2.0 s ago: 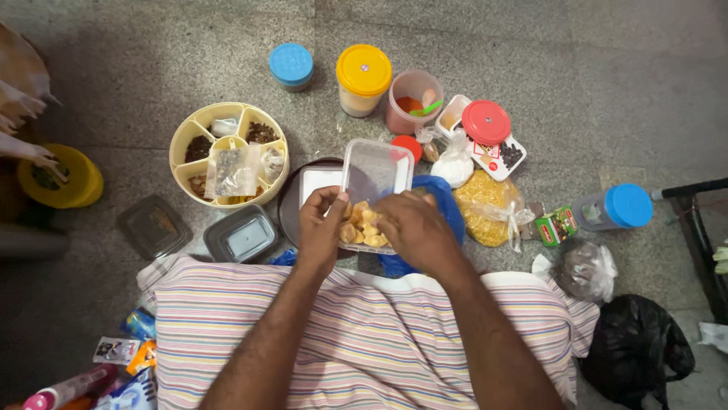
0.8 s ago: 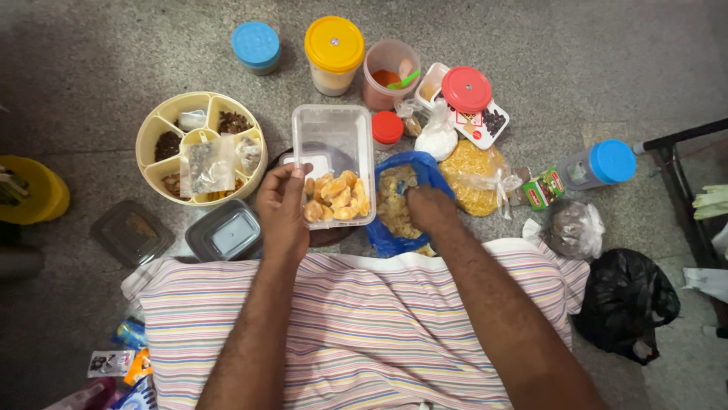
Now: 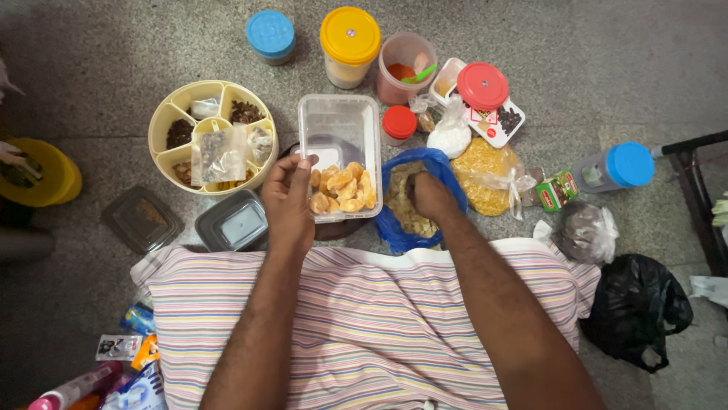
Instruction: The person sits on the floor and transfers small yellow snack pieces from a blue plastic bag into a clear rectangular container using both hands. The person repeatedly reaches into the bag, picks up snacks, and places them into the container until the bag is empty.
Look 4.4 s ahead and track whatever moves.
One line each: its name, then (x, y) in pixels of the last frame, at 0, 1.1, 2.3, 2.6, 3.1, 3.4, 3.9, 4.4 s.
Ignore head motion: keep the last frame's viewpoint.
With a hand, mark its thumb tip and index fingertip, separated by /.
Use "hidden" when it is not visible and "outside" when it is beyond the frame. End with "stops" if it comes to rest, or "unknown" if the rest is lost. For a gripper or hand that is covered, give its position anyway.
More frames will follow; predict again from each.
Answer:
clear rectangular plastic container: (341, 158) (327, 152) (316, 151) (320, 151) (318, 150) (321, 152) (323, 154) (327, 154)
left hand: (303, 164)/(305, 159) (288, 161)/(289, 154) (279, 162)/(280, 156) (282, 161)/(283, 155) (280, 160)/(281, 154) (285, 160)/(286, 154) (287, 161)/(289, 156) (290, 161)/(291, 155)
right hand: (413, 193)/(411, 191) (414, 194)/(411, 195) (417, 195)/(411, 190) (417, 199)/(410, 190) (423, 223)/(418, 194) (423, 206)/(422, 191) (410, 234)/(404, 193) (406, 229)/(413, 181)

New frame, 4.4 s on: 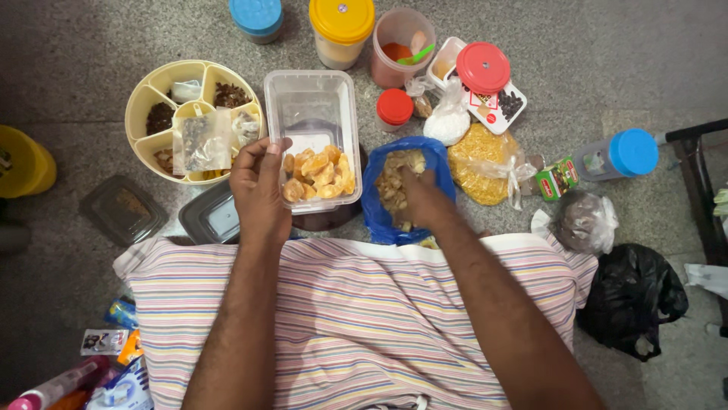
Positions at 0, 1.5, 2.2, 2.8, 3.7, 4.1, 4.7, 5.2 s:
clear rectangular plastic container: (314, 141) (332, 145) (343, 156) (352, 161) (354, 160) (354, 161) (358, 165) (324, 147)
small yellow snack piece: hidden hidden (401, 153) (365, 191) (334, 185) hidden hidden hidden
left hand: (273, 149)/(275, 142) (292, 153)/(294, 147) (309, 161)/(310, 155) (317, 165)/(318, 159) (321, 165)/(322, 160) (319, 165)/(323, 160) (321, 167)/(325, 164) (282, 153)/(287, 147)
right hand: (400, 218)/(407, 168) (376, 188)/(375, 170) (406, 167)/(402, 155) (381, 200)/(368, 191) (336, 192)/(339, 181) (327, 185)/(334, 168) (335, 186)/(335, 174) (425, 151)/(422, 149)

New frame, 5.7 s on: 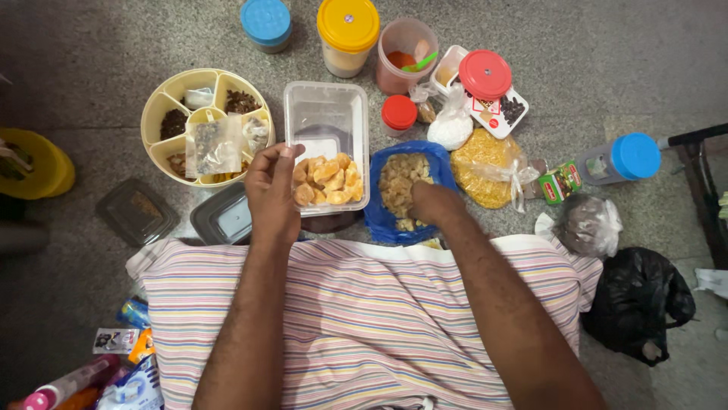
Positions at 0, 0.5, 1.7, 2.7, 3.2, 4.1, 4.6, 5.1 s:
clear rectangular plastic container: (328, 148) (333, 151) (354, 160) (354, 160) (331, 150) (334, 149) stops
left hand: (290, 153)/(292, 149) (292, 155)/(296, 150) (320, 164)/(323, 163) (317, 162)/(320, 159) (291, 156)/(296, 151) stops
right hand: (413, 215)/(419, 202) (412, 210)/(415, 192) (353, 206)/(357, 201) (367, 184)/(367, 184) (414, 188)/(409, 184) (415, 181)/(410, 174) (414, 175)/(415, 157) (423, 168)/(422, 158)

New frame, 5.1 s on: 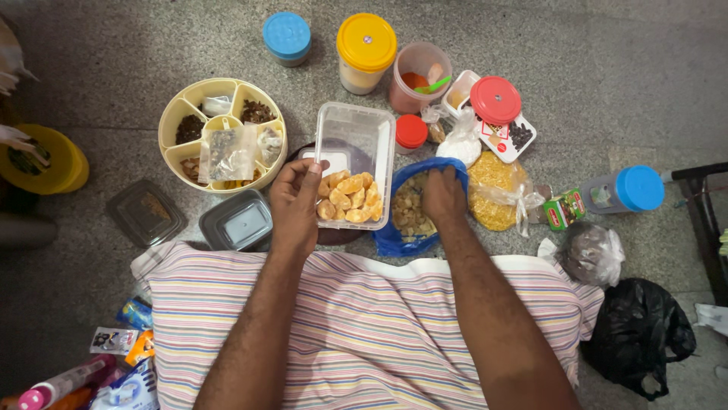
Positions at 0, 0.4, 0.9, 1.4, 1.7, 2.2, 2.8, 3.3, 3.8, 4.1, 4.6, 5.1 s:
clear rectangular plastic container: (354, 166) (354, 167) (355, 166) (353, 166) (354, 165) (354, 166) (354, 165) (356, 166) (357, 166) (356, 165) (367, 175) (378, 185)
small yellow snack piece: hidden hidden hidden hidden hidden hidden hidden hidden hidden hidden (428, 187) (402, 214)
left hand: (315, 168)/(318, 164) (316, 168)/(320, 165) (317, 168)/(319, 165) (316, 168)/(319, 166) (316, 169)/(319, 165) (316, 168)/(320, 164) (315, 167)/(319, 165) (317, 168)/(320, 166) (317, 168)/(322, 165) (317, 168)/(321, 165) (333, 174)/(335, 172) (345, 181)/(346, 181)
right hand: (433, 187)/(432, 177) (434, 189)/(436, 178) (433, 185)/(431, 184) (434, 181)/(430, 174) (432, 185)/(436, 185) (432, 196)/(433, 195) (426, 215)/(433, 199) (409, 217)/(414, 190) (415, 217)/(410, 190) (417, 215)/(416, 196) (432, 200)/(426, 180) (403, 229)/(389, 209)

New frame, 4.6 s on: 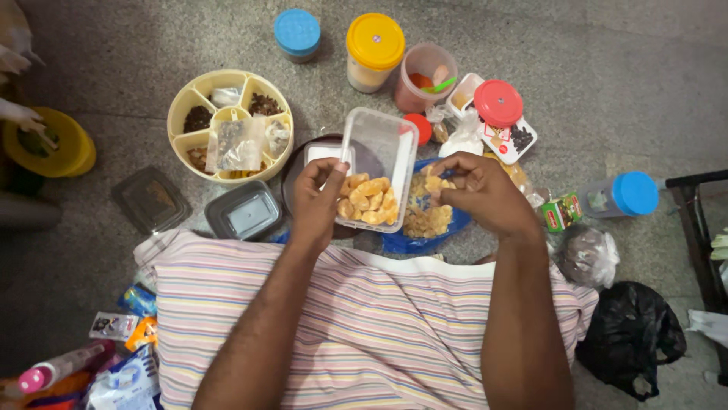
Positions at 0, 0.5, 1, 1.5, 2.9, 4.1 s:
clear rectangular plastic container: (375, 170) (386, 181) (389, 188) (394, 194) stops
small yellow snack piece: (436, 183) (410, 208) (405, 198) (399, 188) (404, 175) (397, 199)
left hand: (342, 167)/(343, 165) (353, 175)/(354, 175) (359, 179)/(360, 176) (365, 183)/(365, 179) (369, 186)/(372, 183) (369, 185)/(371, 181)
right hand: (439, 196)/(433, 176) (411, 223)/(398, 202) (421, 216)/(402, 201) (404, 193)/(398, 183) (401, 185)/(396, 170) (400, 207)/(398, 197)

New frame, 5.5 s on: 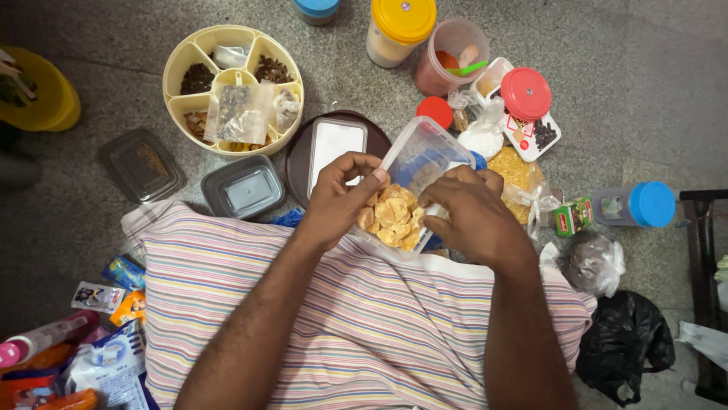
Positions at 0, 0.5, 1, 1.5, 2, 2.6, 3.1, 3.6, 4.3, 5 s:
clear rectangular plastic container: (411, 188) (405, 181) (350, 144) (347, 141) (350, 139) (353, 141) (354, 141) (357, 142) stops
left hand: (383, 174)/(383, 168) (376, 171)/(376, 164) (308, 139)/(312, 135) (304, 137)/(308, 133) (305, 136)/(310, 133) (308, 136)/(314, 133) (310, 136)/(315, 134) (315, 137)/(319, 136) stops
right hand: (425, 227)/(421, 208) (453, 189)/(451, 174) (444, 196)/(437, 182) (436, 182)/(427, 171) (427, 194)/(417, 174) (418, 210)/(404, 193) (412, 210)/(401, 192) (419, 208)/(413, 183) (429, 212)/(420, 194) (421, 225)/(418, 203)

